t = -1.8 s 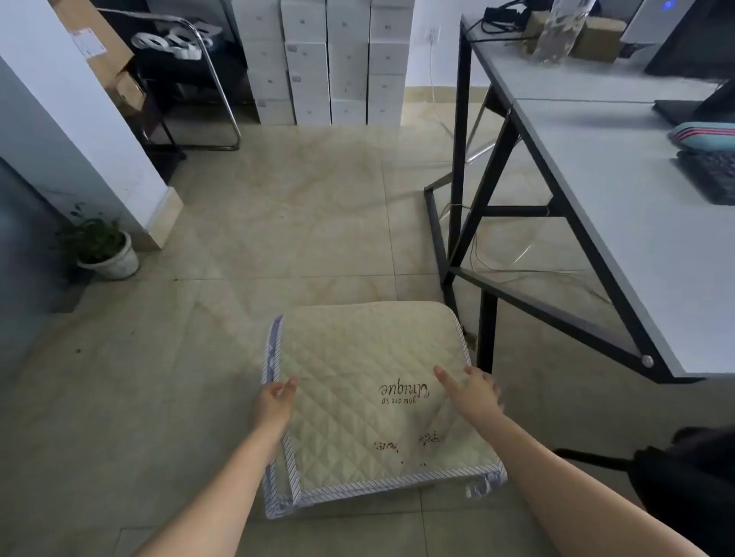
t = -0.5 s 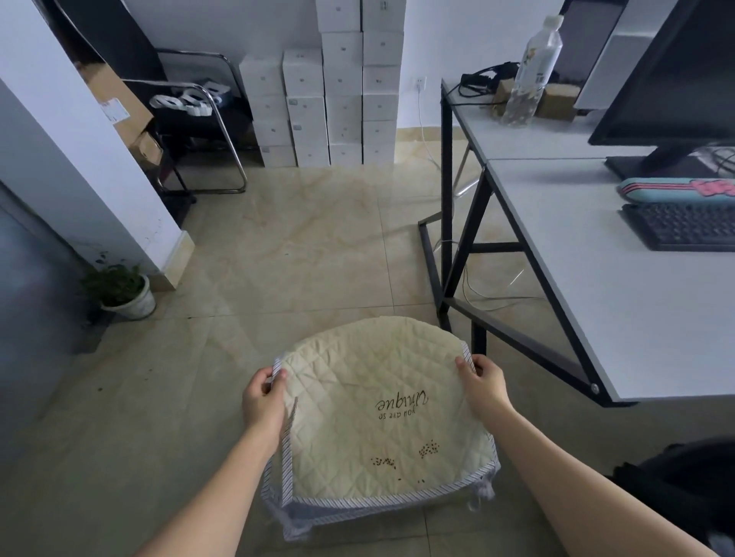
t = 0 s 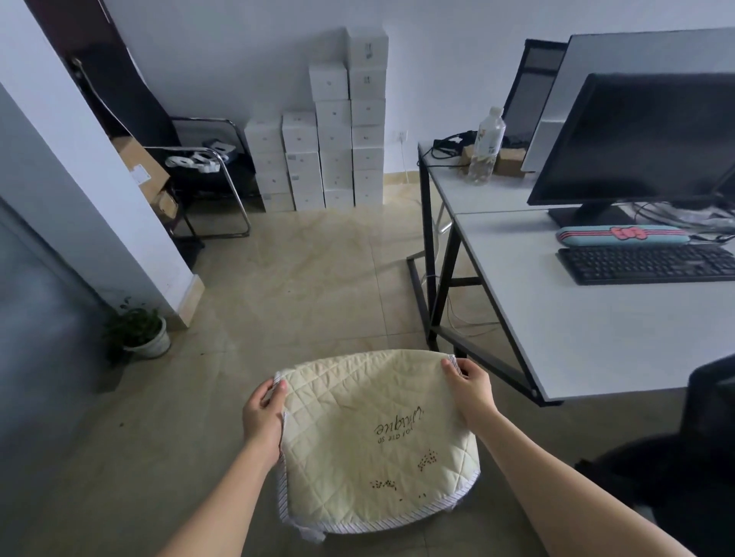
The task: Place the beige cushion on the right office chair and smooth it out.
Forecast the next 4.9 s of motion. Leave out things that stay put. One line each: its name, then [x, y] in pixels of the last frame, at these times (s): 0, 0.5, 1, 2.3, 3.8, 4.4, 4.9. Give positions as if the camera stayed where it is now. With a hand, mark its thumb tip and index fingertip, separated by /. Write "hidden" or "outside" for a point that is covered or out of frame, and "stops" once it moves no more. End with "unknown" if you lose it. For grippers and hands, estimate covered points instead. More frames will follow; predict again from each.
beige quilted seat cushion: [377, 436] [376, 484] [429, 511] outside outside outside outside
left hand: [285, 382]/[277, 377] [270, 411]/[269, 402] [307, 426]/[300, 414] outside outside outside outside
right hand: [445, 358]/[441, 366] [456, 380]/[449, 391] [510, 396]/[502, 410] outside outside outside outside

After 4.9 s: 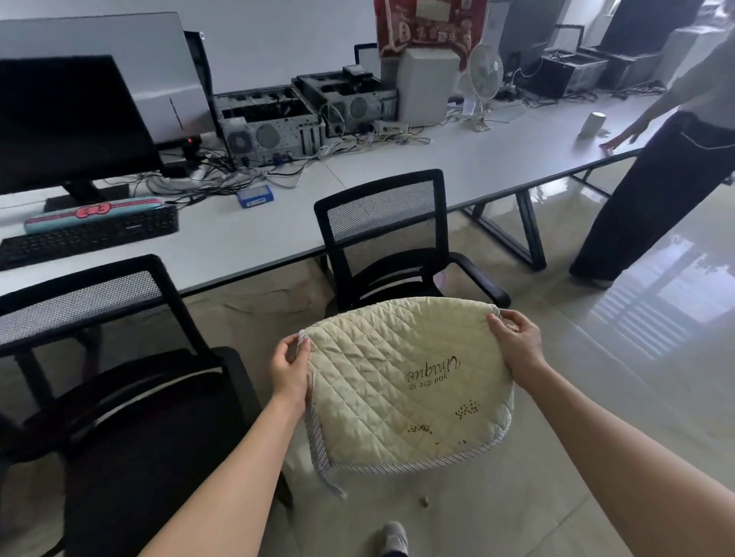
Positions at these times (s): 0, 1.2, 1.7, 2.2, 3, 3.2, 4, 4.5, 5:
beige quilted seat cushion: [409, 381] [463, 308] [461, 308] [432, 323] [424, 341] [422, 339] [417, 340] [418, 344] [422, 333]
left hand: [308, 338]/[304, 336] [385, 303]/[379, 305] [395, 319]/[388, 322] [382, 340]/[379, 344] [387, 355]/[371, 357] [395, 332]/[377, 327] [413, 346]/[397, 342] [407, 367]/[389, 359] [402, 353]/[380, 348]
right hand: [488, 313]/[489, 312] [496, 250]/[494, 253] [476, 255]/[475, 257] [452, 280]/[453, 284] [433, 307]/[430, 297] [417, 310]/[410, 300] [422, 337]/[416, 325] [449, 337]/[444, 324] [455, 314]/[454, 314]

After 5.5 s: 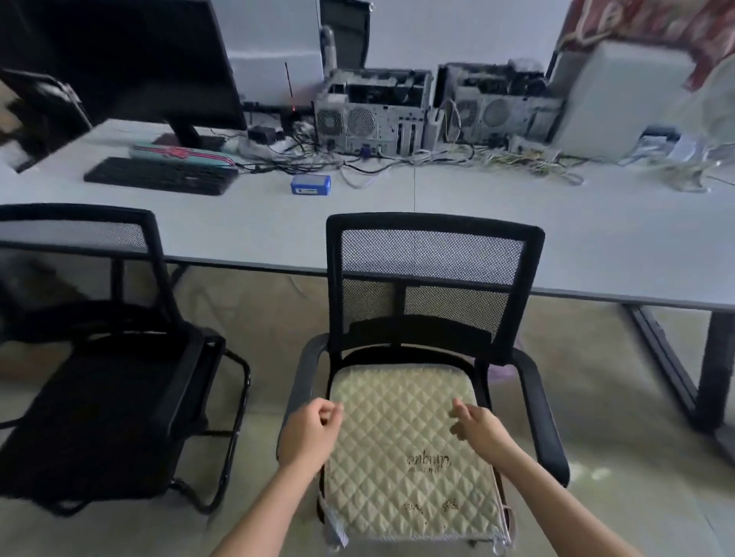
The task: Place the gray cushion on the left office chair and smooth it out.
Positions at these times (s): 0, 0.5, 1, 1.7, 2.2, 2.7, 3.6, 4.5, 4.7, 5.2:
left hand: [340, 400]/[336, 409] [223, 391]/[225, 402] outside outside outside outside outside outside outside outside
right hand: [453, 399]/[447, 416] [343, 363]/[342, 382] [98, 399]/[101, 430] outside outside outside outside outside outside outside

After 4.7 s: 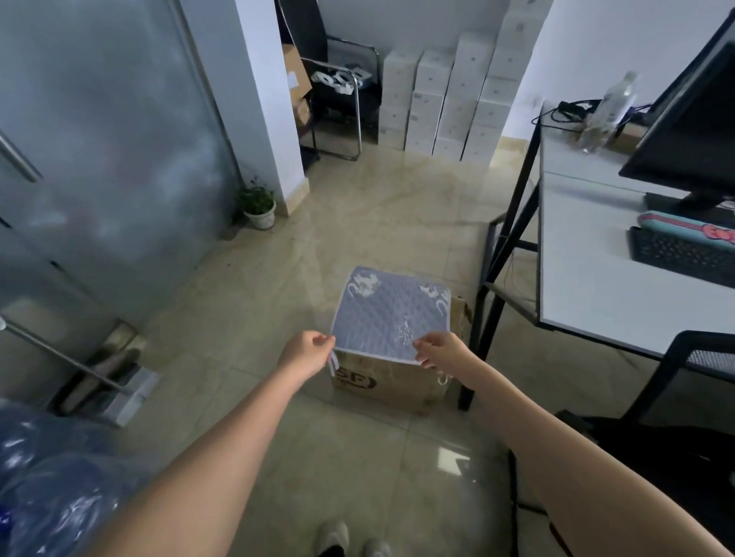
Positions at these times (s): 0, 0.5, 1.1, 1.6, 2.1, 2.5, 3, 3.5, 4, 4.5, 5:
gray quilted seat cushion: [392, 314] [392, 314] [393, 316] [391, 320] [396, 329] [402, 343] [416, 370] [446, 423] [531, 511] outside outside
left hand: [331, 336]/[330, 355] [356, 305]/[353, 320] [348, 311]/[346, 315] [346, 297]/[348, 301] [351, 300]/[352, 302] [350, 302]/[353, 305] [349, 318]/[352, 321] [369, 361]/[372, 367] [441, 430]/[438, 435] [612, 503]/[594, 493] outside
right hand: [413, 340]/[413, 346] [432, 320]/[431, 326] [443, 325]/[442, 330] [444, 305]/[450, 311] [445, 311]/[452, 315] [460, 314]/[461, 317] [492, 336]/[492, 342] [542, 386]/[539, 393] [687, 487]/[686, 488] outside outside

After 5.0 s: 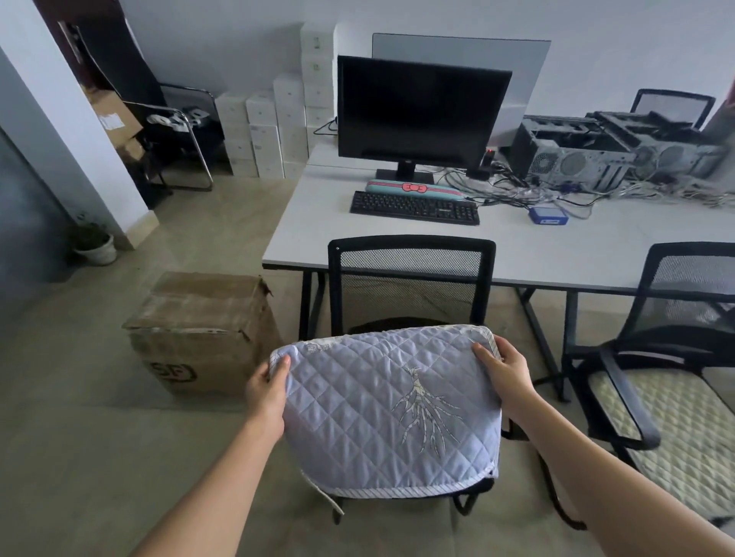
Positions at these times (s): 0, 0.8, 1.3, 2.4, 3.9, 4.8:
gray quilted seat cushion: [390, 404] [431, 415] [418, 418] [402, 439] [400, 440] [406, 435]
left hand: [289, 353]/[292, 359] [355, 363]/[358, 368] [348, 380]/[345, 383] [345, 435]/[339, 443] [394, 449]/[388, 434] [376, 431]/[359, 425]
right hand: [475, 342]/[477, 336] [501, 355]/[502, 350] [477, 359]/[480, 352] [456, 406]/[463, 401] [416, 446]/[415, 434] [455, 423]/[452, 424]

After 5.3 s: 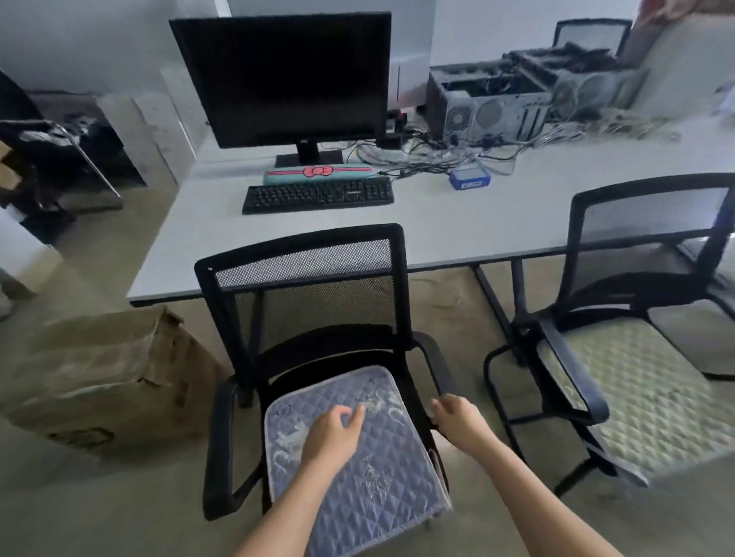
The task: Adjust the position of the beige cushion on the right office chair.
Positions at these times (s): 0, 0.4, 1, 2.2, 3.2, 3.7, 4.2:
left hand: [363, 401]/[352, 411] [434, 357]/[423, 378] [640, 366]/[629, 400] outside [635, 374]/[623, 386] [594, 407]/[565, 399] [576, 391]/[568, 395]
right hand: [432, 400]/[435, 420] [512, 373]/[505, 382] [729, 383]/[710, 400] outside [717, 356]/[708, 365] [687, 371]/[682, 358] [694, 362]/[692, 367]

